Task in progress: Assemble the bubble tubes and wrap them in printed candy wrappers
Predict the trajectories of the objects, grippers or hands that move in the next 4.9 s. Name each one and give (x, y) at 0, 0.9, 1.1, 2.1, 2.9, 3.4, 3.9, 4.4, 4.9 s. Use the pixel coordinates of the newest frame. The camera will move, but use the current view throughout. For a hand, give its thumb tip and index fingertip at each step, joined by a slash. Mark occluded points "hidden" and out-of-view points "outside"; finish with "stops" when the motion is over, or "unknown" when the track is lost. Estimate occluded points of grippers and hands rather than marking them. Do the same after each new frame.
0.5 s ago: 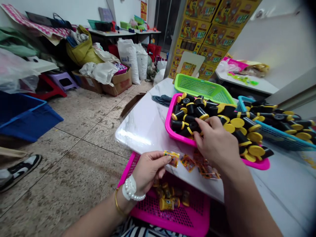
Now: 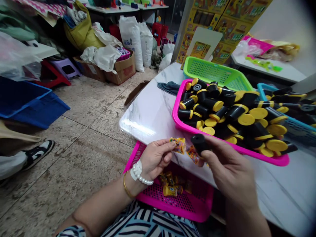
yellow printed wrapper sleeve: (178, 145) (176, 147) (180, 149) (174, 158) (179, 163) (182, 171) (182, 174) (189, 175) (181, 170)
black tube with yellow cap: (199, 144) (191, 153) (192, 157) (188, 163) (186, 166) (189, 174) (188, 177) (193, 177) (183, 171)
left hand: (178, 144)/(178, 146) (181, 149)/(179, 151) (180, 149)/(179, 152) (185, 167)/(185, 156) (189, 170)/(188, 160) (190, 180)/(190, 166) (190, 186)/(190, 172) (197, 188)/(197, 164) (186, 178)/(186, 169)
right hand: (201, 152)/(203, 138) (193, 160)/(193, 149) (192, 162)/(194, 154) (192, 172)/(193, 152) (189, 173)/(190, 162) (195, 175)/(194, 169) (195, 188)/(196, 176) (195, 188)/(200, 173) (186, 179)/(186, 168)

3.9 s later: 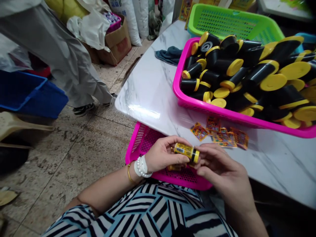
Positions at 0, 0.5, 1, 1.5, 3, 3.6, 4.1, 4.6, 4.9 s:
yellow printed wrapper sleeve: (184, 151) (191, 151) (182, 147) (183, 160) hidden hidden hidden hidden hidden
black tube with yellow cap: (190, 153) (195, 154) (185, 148) (186, 163) hidden hidden hidden hidden hidden
yellow printed wrapper sleeve: (199, 132) (199, 132) (199, 132) (199, 132) (194, 147) (192, 137) (191, 142) (183, 137) (184, 137)
left hand: (192, 162)/(192, 149) (199, 164)/(200, 141) (188, 155)/(188, 146) (182, 152)/(180, 160) (192, 143)/(191, 146) (190, 139)/(190, 137) (187, 142)/(186, 139) (184, 140)/(182, 143) (183, 132)/(182, 134)
right hand: (197, 164)/(198, 152) (197, 163)/(203, 150) (188, 156)/(188, 145) (194, 166)/(191, 162) (199, 146)/(198, 149) (195, 141)/(194, 153) (196, 146)/(197, 161) (189, 143)/(189, 156) (207, 100)/(214, 96)

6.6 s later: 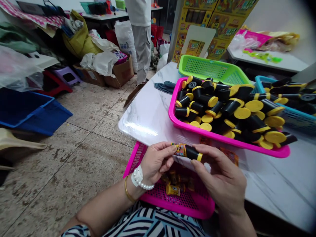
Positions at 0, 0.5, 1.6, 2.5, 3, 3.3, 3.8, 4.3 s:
yellow printed wrapper sleeve: (180, 150) (182, 154) (187, 155) (181, 162) (182, 165) (183, 168) (192, 174) (177, 180)
black tube with yellow cap: (193, 153) (194, 156) (199, 161) (187, 164) (186, 167) (186, 170) (195, 174) (180, 181)
left hand: (177, 146)/(175, 149) (180, 150)/(176, 152) (185, 150)/(181, 154) (192, 175)/(191, 163) (189, 171)/(188, 163) (190, 176)/(190, 166) (191, 184)/(201, 171) (182, 188)/(182, 177)
right hand: (195, 160)/(199, 149) (198, 161)/(198, 151) (201, 165)/(202, 156) (191, 174)/(195, 163) (193, 175)/(193, 165) (193, 179)/(192, 171) (193, 183)/(195, 172) (184, 190)/(187, 180)

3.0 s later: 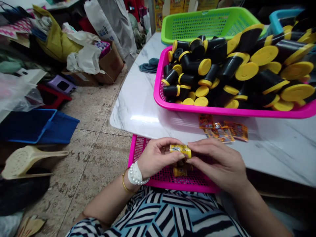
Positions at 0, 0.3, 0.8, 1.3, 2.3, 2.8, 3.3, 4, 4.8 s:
yellow printed wrapper sleeve: (178, 150) (179, 153) (189, 158) (175, 166) (180, 169) (177, 167) hidden hidden hidden
black tube with yellow cap: (182, 151) (182, 154) (192, 157) (179, 166) (182, 172) (178, 170) hidden hidden hidden
yellow printed wrapper sleeve: (221, 135) (221, 135) (221, 135) (221, 135) (221, 135) (221, 135) (214, 132) (201, 139) (183, 145)
left hand: (186, 156)/(184, 146) (187, 160)/(187, 149) (188, 169)/(197, 154) (181, 173)/(182, 162) (179, 163)/(178, 170) (179, 161)/(179, 163) (194, 153)/(192, 151) (195, 152)/(189, 145) (177, 145)/(180, 144)
right hand: (191, 158)/(189, 149) (192, 162)/(188, 155) (191, 166)/(193, 155) (184, 174)/(186, 164) (185, 178)/(184, 170) (191, 175)/(187, 169) (219, 143)/(216, 139) (201, 142)/(198, 153) (187, 143)/(189, 151)

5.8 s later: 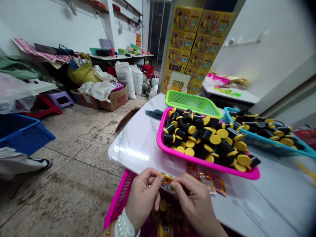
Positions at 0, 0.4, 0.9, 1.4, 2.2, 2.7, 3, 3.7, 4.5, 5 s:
yellow printed wrapper sleeve: (166, 182) (169, 170) (173, 169) (176, 172) (173, 190) (179, 190) (180, 185) (179, 200) (182, 206) hidden
black tube with yellow cap: hidden (194, 132) (189, 174) (188, 178) (180, 193) (183, 193) (183, 189) (183, 204) (185, 211) hidden
left hand: (166, 175)/(164, 182) (168, 168)/(168, 171) (172, 166)/(171, 168) (173, 167)/(172, 171) (185, 203)/(184, 186) (188, 201)/(188, 188) (180, 191)/(179, 176) (183, 199)/(182, 196) (183, 206)/(184, 207) (172, 205)/(171, 199)
right hand: (177, 181)/(176, 187) (189, 134)/(192, 127) (191, 180)/(191, 168) (191, 185)/(190, 172) (186, 205)/(188, 182) (189, 205)/(190, 192) (190, 201)/(189, 189) (189, 207)/(187, 197) (189, 223)/(190, 196) (221, 178)/(221, 167)

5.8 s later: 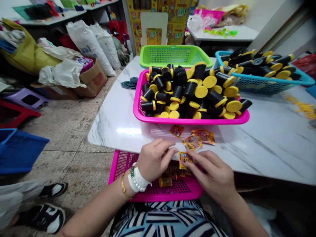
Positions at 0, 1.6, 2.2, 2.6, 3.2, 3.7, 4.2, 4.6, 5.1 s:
yellow printed wrapper sleeve: (185, 160) (178, 141) (158, 150) (163, 161) (169, 155) (162, 163) (161, 160) (159, 162) (157, 162)
yellow printed wrapper sleeve: (192, 143) hidden (184, 149) stops
left hand: (175, 150)/(176, 147) (178, 153)/(181, 159) (156, 152)/(159, 154) (161, 161)/(162, 166) (162, 164)/(165, 157) (157, 159)/(156, 154) (147, 162)/(153, 164) (150, 165)/(155, 161) (150, 165)/(151, 160)

